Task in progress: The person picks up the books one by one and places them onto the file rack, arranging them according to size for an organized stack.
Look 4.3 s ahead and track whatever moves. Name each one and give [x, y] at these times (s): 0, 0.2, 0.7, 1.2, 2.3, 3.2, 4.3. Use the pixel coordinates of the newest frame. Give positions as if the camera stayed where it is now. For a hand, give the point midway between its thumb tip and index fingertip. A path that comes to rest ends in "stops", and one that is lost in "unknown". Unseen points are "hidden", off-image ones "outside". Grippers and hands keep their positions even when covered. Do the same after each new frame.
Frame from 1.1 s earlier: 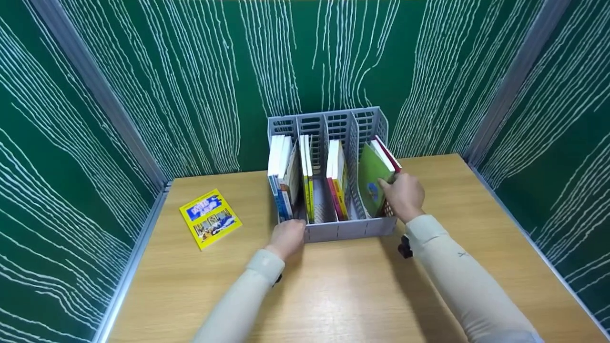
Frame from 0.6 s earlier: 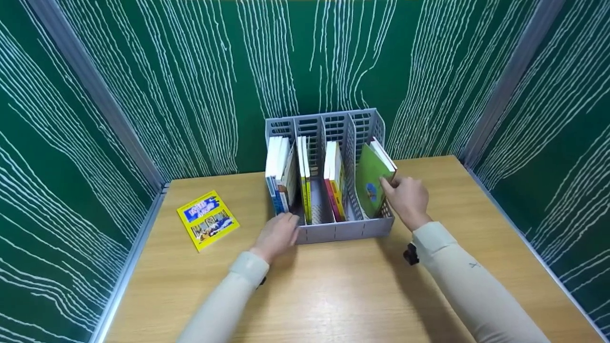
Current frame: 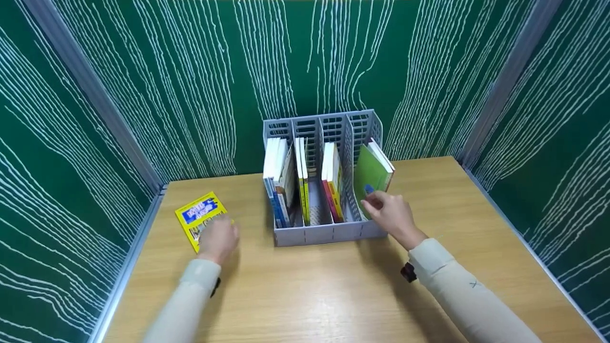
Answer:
yellow picture book: [204, 219] [204, 219] [206, 220] [206, 220] [217, 217] [223, 195] [281, 152]
left hand: [245, 223] [230, 224] [218, 239] [221, 244] [225, 234] [230, 212] [268, 183]
right hand: [376, 200] [372, 207] [365, 218] [365, 222] [364, 224] [364, 225] [351, 182]

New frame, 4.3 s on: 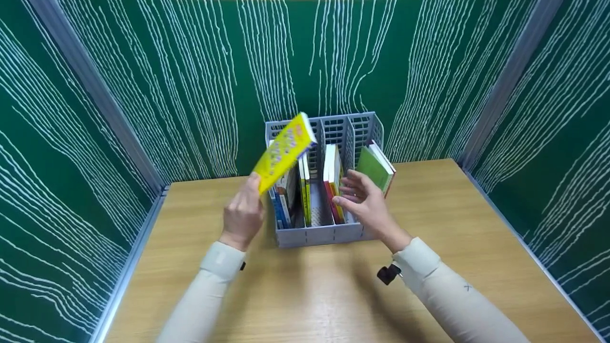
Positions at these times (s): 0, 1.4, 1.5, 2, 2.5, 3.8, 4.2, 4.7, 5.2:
yellow picture book: [284, 153] [337, 178] [341, 176] [369, 162] [394, 155] [374, 178] [369, 181] stops
left hand: [270, 183] [320, 195] [319, 193] [311, 198] [314, 214] [315, 231] stops
right hand: [353, 183] [357, 180] [361, 178] [390, 164] [410, 162] [389, 181] [383, 185] stops

